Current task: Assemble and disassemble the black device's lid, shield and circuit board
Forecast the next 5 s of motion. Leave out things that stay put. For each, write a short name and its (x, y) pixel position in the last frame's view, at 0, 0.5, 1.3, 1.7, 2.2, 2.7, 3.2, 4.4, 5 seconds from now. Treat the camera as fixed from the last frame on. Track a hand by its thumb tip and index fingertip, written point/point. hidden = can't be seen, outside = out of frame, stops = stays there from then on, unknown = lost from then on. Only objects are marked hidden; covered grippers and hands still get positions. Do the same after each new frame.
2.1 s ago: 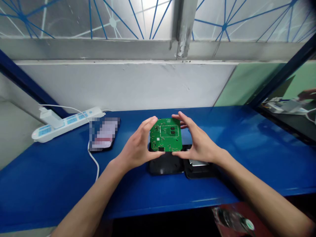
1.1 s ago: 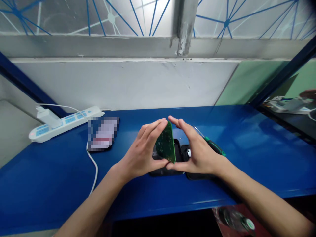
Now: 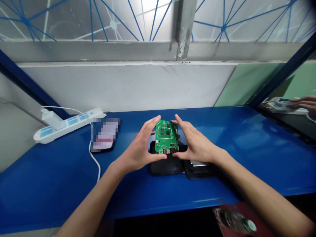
green circuit board: (166, 137) (166, 138) (166, 138) (165, 139) (164, 142) (164, 146) (164, 149) stops
black device base shell: (166, 164) (166, 164) (166, 164) (166, 164) (166, 164) (166, 164) (164, 162) (163, 157) (164, 158)
left hand: (166, 156)/(161, 117) (159, 152)/(163, 120) (159, 152)/(161, 119) (158, 154)/(161, 121) (157, 157)/(161, 124) (160, 182)/(159, 127) (157, 172)/(157, 127) (157, 169)/(155, 135) (157, 169)/(156, 138)
right hand: (176, 153)/(176, 115) (177, 154)/(175, 116) (176, 155)/(174, 117) (184, 146)/(172, 120) (181, 149)/(172, 119) (181, 152)/(173, 121) (181, 155)/(171, 124) (180, 155)/(171, 126) (179, 156)/(169, 128)

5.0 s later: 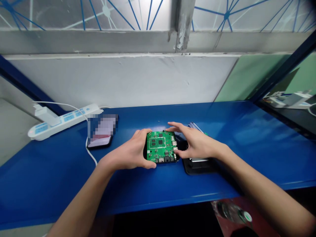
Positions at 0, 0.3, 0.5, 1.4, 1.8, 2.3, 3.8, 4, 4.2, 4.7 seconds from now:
green circuit board: (161, 147) (162, 147) (162, 148) (161, 148) (161, 150) (161, 150) (165, 157) stops
black device base shell: (161, 154) (161, 154) (162, 154) (161, 152) (161, 153) (161, 154) (164, 161) stops
black lid with metal shield: (199, 162) (199, 162) (199, 162) (199, 162) (199, 162) (199, 162) (200, 154) (194, 148) (178, 136) (165, 131)
left hand: (155, 165)/(155, 134) (155, 166)/(156, 138) (155, 166)/(155, 139) (155, 166)/(154, 144) (155, 168)/(154, 145) (158, 173)/(155, 145) (192, 182)/(192, 134) (183, 175)/(185, 128) (168, 158)/(170, 118) (157, 151)/(157, 113)
right hand: (178, 152)/(167, 124) (176, 150)/(166, 126) (176, 150)/(167, 124) (188, 118)/(187, 110) (191, 121)/(192, 118) (191, 126)/(194, 127) (187, 118)/(186, 118) (187, 115)/(183, 118) (187, 127)/(180, 114) (178, 157)/(175, 109)

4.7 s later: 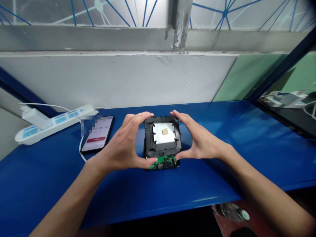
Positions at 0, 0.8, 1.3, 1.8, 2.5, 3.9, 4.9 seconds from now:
left hand: (155, 155)/(154, 115) (154, 154)/(152, 117) (154, 154)/(153, 119) (158, 156)/(159, 120) (164, 158)/(168, 124) (159, 160)/(151, 114) (158, 159)/(158, 123)
right hand: (177, 161)/(173, 111) (176, 158)/(176, 110) (176, 159)/(175, 111) (172, 161)/(171, 116) (169, 174)/(175, 119) (173, 163)/(173, 112) (173, 162)/(173, 114)

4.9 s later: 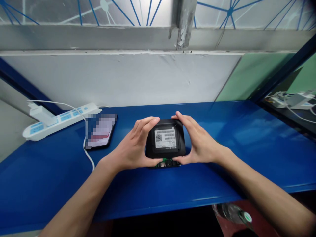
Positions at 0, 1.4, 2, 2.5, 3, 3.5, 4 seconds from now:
black lid with metal shield: (165, 138) (165, 148) stops
left hand: (160, 157)/(161, 121) (159, 169)/(163, 133) (160, 172)/(165, 136) (160, 173)/(163, 133) (159, 172)/(160, 135) (159, 174)/(159, 136) (160, 174)/(160, 137)
right hand: (175, 161)/(177, 112) (173, 170)/(166, 123) (174, 173)/(166, 125) (174, 173)/(165, 126) (173, 172)/(164, 128) (173, 172)/(164, 129) (183, 125)/(180, 115)

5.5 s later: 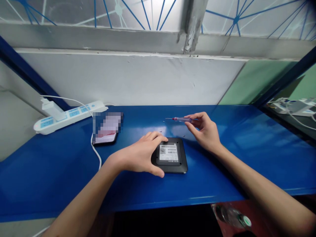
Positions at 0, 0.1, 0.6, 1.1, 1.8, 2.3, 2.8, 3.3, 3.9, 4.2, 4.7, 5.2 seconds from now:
red and clear screwdriver: (183, 119) (182, 120) (179, 122) (187, 118) (189, 126) (189, 125) (190, 125) (189, 127) (191, 126) (192, 125) (196, 122) (195, 122)
left hand: (163, 177)/(169, 143) (164, 177)/(169, 143) (163, 177)/(169, 143) (163, 177)/(169, 143) (172, 160)/(168, 143) (174, 162)/(175, 141) (176, 163)/(178, 145) (175, 169)/(171, 140) (170, 176)/(171, 139) (173, 176)/(172, 139) (171, 172)/(168, 137) (171, 171)/(169, 136)
right hand: (186, 124)/(191, 120) (186, 125)/(190, 121) (183, 126)/(188, 122) (197, 115)/(202, 113) (196, 116)/(199, 115) (195, 117)/(198, 116) (197, 115)/(201, 114) (196, 116)/(202, 114) (196, 118)/(196, 111) (196, 117)/(199, 110) (201, 113)/(204, 107) (199, 114)/(203, 107)

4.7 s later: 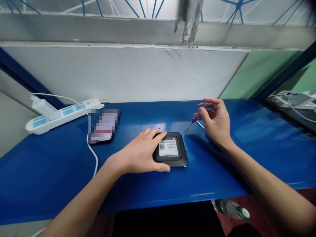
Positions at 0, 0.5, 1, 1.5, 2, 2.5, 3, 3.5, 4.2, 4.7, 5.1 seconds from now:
red and clear screwdriver: (196, 118) (195, 118) (191, 124) (188, 130) (187, 131) (189, 117) (180, 120) (182, 118) (175, 122) (175, 124) (183, 122)
left hand: (170, 170)/(167, 134) (170, 168)/(167, 133) (170, 171)/(167, 133) (178, 183)/(178, 156) (180, 185)/(182, 159) (171, 157)/(168, 143) (161, 171)/(158, 139) (163, 168)/(161, 137) (160, 173)/(158, 141) (161, 176)/(159, 143) (164, 170)/(162, 137)
right hand: (201, 109)/(204, 101) (199, 109)/(203, 102) (195, 113)/(196, 107) (190, 119)/(190, 111) (187, 120)/(187, 112) (197, 110)/(201, 106) (185, 118)/(192, 115) (189, 114)/(196, 112) (180, 120)/(187, 119) (180, 121)/(188, 119) (191, 113)/(194, 112)

